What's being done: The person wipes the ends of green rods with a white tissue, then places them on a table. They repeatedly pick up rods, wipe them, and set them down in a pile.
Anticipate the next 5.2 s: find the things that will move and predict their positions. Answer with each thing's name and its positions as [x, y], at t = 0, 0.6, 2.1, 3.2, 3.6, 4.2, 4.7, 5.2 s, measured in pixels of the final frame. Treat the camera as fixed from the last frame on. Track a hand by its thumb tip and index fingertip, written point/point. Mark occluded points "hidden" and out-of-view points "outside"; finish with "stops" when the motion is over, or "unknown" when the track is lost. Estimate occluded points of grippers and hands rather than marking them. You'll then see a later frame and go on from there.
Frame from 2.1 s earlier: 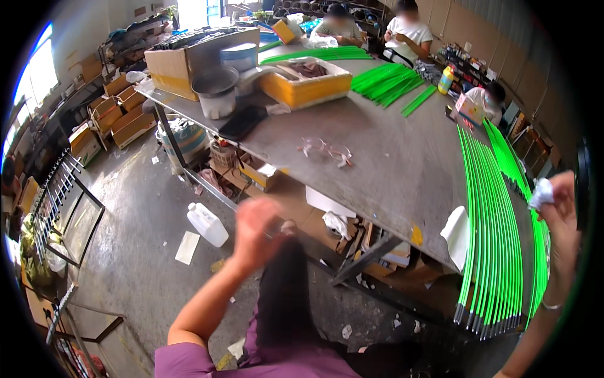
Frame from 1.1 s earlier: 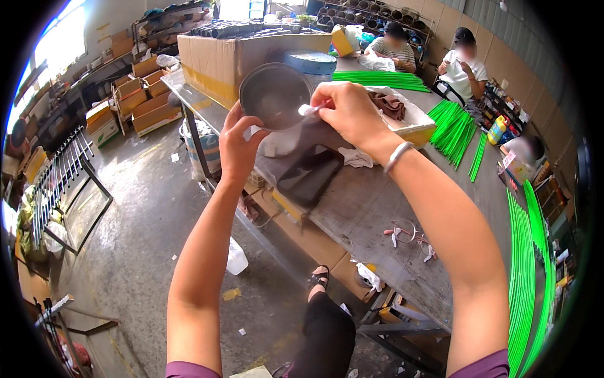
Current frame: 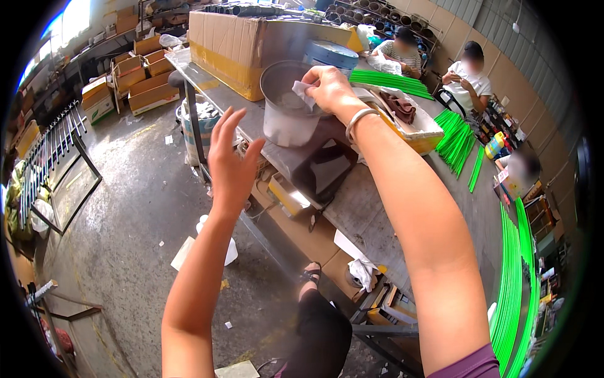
crumpled white tissue: [303, 92] [303, 84] outside outside outside outside outside outside
green rod with dark end: [494, 323] [494, 323] [494, 323] [488, 345] [483, 337] [481, 330] [480, 328] [507, 271]
left hand: [258, 140]/[243, 110] [229, 346]/[221, 335] [465, 373]/[458, 375] outside outside outside/[460, 377] outside/[460, 374] [498, 335]/[499, 329]
right hand: [299, 89]/[306, 89] [306, 85]/[307, 82] outside outside outside outside outside outside

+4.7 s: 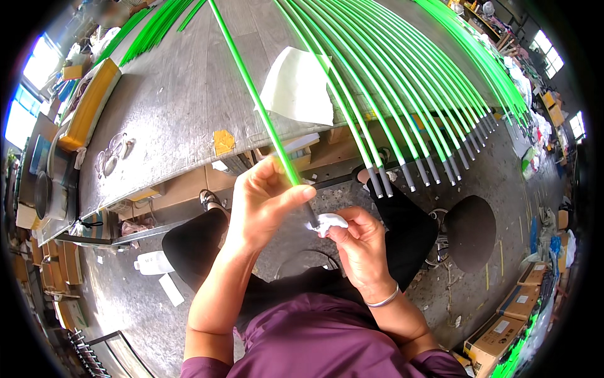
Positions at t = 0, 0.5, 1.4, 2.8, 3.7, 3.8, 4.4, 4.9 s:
crumpled white tissue: [328, 223] [319, 230] [328, 224] [312, 209] [307, 213] [295, 209] stops
green rod with dark end: [258, 102] [219, 27] [256, 11] [254, 21] [142, 125] [145, 128] [155, 136] [154, 140]
left hand: [315, 191]/[300, 176] [268, 81]/[267, 74] [285, 34]/[293, 69] [313, 50]/[301, 91] [191, 129]/[215, 166] [199, 142]/[222, 179] [242, 179]/[242, 169] [246, 183]/[239, 174]
right hand: [330, 230]/[332, 215] [324, 235]/[325, 223] [333, 228]/[333, 220] [315, 212]/[314, 206] [312, 220]/[312, 209] [302, 213]/[302, 203] [304, 214]/[306, 208] [303, 213]/[303, 208]

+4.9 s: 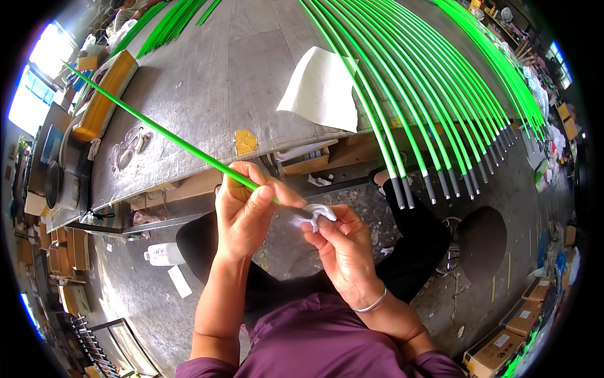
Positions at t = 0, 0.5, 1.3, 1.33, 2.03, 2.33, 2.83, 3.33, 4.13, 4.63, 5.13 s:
crumpled white tissue: [314, 215] [316, 215] [325, 226] [326, 225] [336, 234] [346, 234] [351, 236] [338, 233] [345, 231] [347, 231] [337, 240]
green rod with dark end: [173, 138] [172, 137] [206, 93] stops
green rod with dark end: [361, 93] [361, 93] [361, 93] [361, 93] [361, 93] [361, 90] [311, 100] [290, 103] [284, 101] [278, 103] [227, 19]
left hand: [268, 187]/[261, 178] [273, 186]/[256, 179] [206, 174]/[206, 186] [206, 172]/[206, 185] [377, 162]/[368, 166] [387, 156]/[385, 158] [329, 169]/[344, 157] [314, 173]/[327, 160] [322, 176]/[320, 167] [323, 181]/[310, 171] [280, 59]/[292, 73]
right hand: [323, 219]/[324, 214] [324, 220]/[325, 211] [332, 227]/[335, 218] [333, 227]/[336, 218] [344, 234]/[341, 227] [354, 235]/[352, 230] [359, 238]/[358, 229] [346, 236]/[345, 224] [351, 234]/[354, 224] [353, 233]/[357, 225] [344, 241]/[348, 233]

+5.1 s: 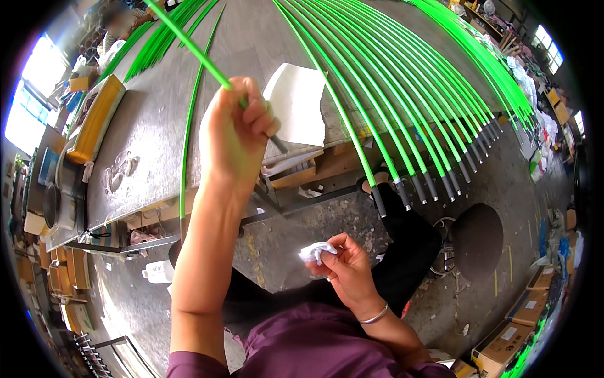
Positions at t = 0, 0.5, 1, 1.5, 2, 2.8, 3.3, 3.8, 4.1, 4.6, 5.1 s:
crumpled white tissue: [317, 251] [324, 245] [317, 234] [319, 234] [319, 230] [300, 220] [304, 219] [302, 220] [301, 221] [299, 239] [312, 241]
green rod with dark end: [193, 49] [289, 40] [273, 42] [210, 54] [153, 92] [157, 156] [142, 173] [139, 180] [137, 176] [158, 122] [201, 98]
left hand: [241, 84]/[252, 96] [322, 60]/[303, 103] [319, 73]/[304, 116] [297, 86]/[293, 127] [209, 106]/[227, 151] [230, 182]/[239, 190] [257, 211]/[252, 201] [259, 215]/[246, 207] [255, 206]/[240, 204] [172, 182]/[160, 157] [190, 174]/[182, 162]
right hand: [323, 252]/[327, 244] [330, 245]/[333, 237] [324, 234]/[324, 228] [325, 234]/[326, 230] [323, 238]/[324, 232] [307, 223]/[305, 220] [308, 223]/[309, 221] [306, 225]/[307, 222] [307, 226]/[308, 220] [307, 242]/[305, 234] [320, 242]/[315, 237]

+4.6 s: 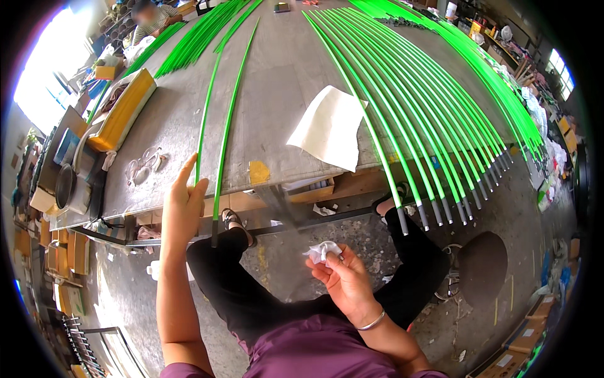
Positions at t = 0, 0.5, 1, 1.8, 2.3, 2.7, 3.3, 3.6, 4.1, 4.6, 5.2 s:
crumpled white tissue: [323, 251] [333, 254] [353, 259] [346, 256] [348, 253] [354, 230] [363, 152] [352, 140] [351, 199] [346, 209] [348, 216]
green rod with dark end: [204, 123] [243, 111] stops
green rod with dark end: [364, 112] [364, 112] [373, 125] [320, 61] [321, 63] [220, 68] [194, 95] [184, 98] [180, 107] [203, 111] [204, 123]
left hand: [204, 184]/[194, 157] [227, 178]/[221, 166] [397, 180]/[401, 183] [358, 88]/[344, 127] [359, 94]/[345, 131] [299, 105]/[299, 143] [263, 107]/[274, 144] [264, 116]/[272, 147] [254, 128]/[273, 129] [286, 156]/[293, 134] [305, 178]/[299, 143]
right hand: [330, 254]/[329, 247] [341, 256]/[336, 251] [356, 260]/[350, 255] [351, 260]/[350, 253] [353, 256]/[352, 250] [359, 237]/[359, 227] [366, 154]/[363, 149] [352, 142]/[350, 137] [355, 199]/[358, 191] [351, 212]/[349, 204] [350, 220]/[353, 213]

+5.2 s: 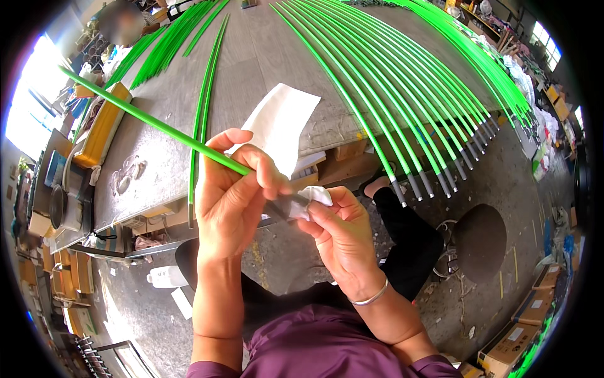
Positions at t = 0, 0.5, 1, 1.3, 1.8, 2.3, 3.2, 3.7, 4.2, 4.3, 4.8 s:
crumpled white tissue: [313, 199] [309, 202] [306, 205] [304, 208] [321, 231] [318, 227] [319, 216] [318, 214] [327, 208] [316, 210] [318, 210]
green rod with dark end: [160, 126] [162, 134] [164, 131] [163, 115] [191, 57] [232, 52] [148, 141] [150, 166] [148, 184] [151, 182] [146, 194]
left hand: [252, 164]/[245, 131] [255, 179]/[242, 147] [257, 178]/[240, 154] [264, 176]/[240, 158] [253, 83]/[266, 106] [280, 80]/[286, 107] [236, 160]/[241, 149] [249, 198]/[249, 187] [242, 207]/[235, 195] [247, 207]/[239, 194] [256, 206]/[240, 197]
right hand: [316, 203]/[319, 195] [313, 205]/[315, 199] [310, 207]/[313, 201] [308, 213]/[312, 205] [325, 232]/[330, 225] [320, 229]/[323, 221] [326, 220]/[328, 209] [325, 220]/[329, 206] [333, 213]/[336, 202] [323, 217]/[327, 206] [323, 217]/[328, 207]

